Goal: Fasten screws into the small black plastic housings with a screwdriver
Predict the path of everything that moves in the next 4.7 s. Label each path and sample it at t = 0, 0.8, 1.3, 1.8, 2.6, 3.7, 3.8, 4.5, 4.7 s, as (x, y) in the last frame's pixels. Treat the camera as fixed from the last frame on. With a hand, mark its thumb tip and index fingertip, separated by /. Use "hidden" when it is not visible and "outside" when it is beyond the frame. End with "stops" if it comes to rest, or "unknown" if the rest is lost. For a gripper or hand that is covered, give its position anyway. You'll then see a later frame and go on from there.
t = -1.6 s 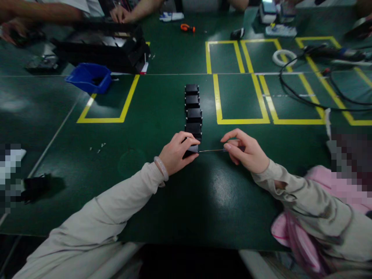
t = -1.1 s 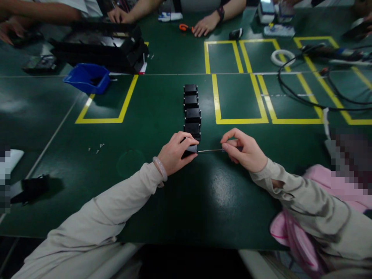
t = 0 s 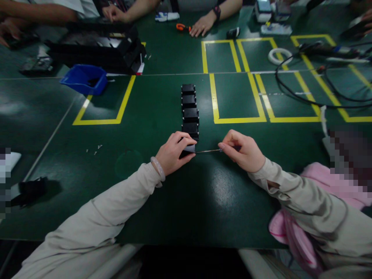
small screwdriver with purple handle: (220, 150) (220, 151) (221, 151) (223, 144) stops
right hand: (218, 146)/(227, 150) (217, 146)/(226, 151) (218, 145)/(223, 150) (221, 137)/(228, 140) (224, 135)/(228, 134) (225, 133)/(226, 138) stops

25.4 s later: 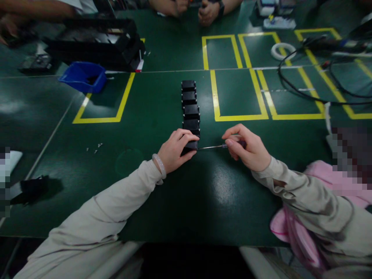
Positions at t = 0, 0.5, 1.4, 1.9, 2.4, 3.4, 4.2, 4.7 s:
right hand: (225, 141)/(225, 140) (225, 142)/(225, 141) (225, 142)/(225, 140) (225, 140)/(225, 140) (224, 142)/(226, 136) (223, 136)/(230, 143) (226, 135)/(229, 137) (227, 134)/(228, 140)

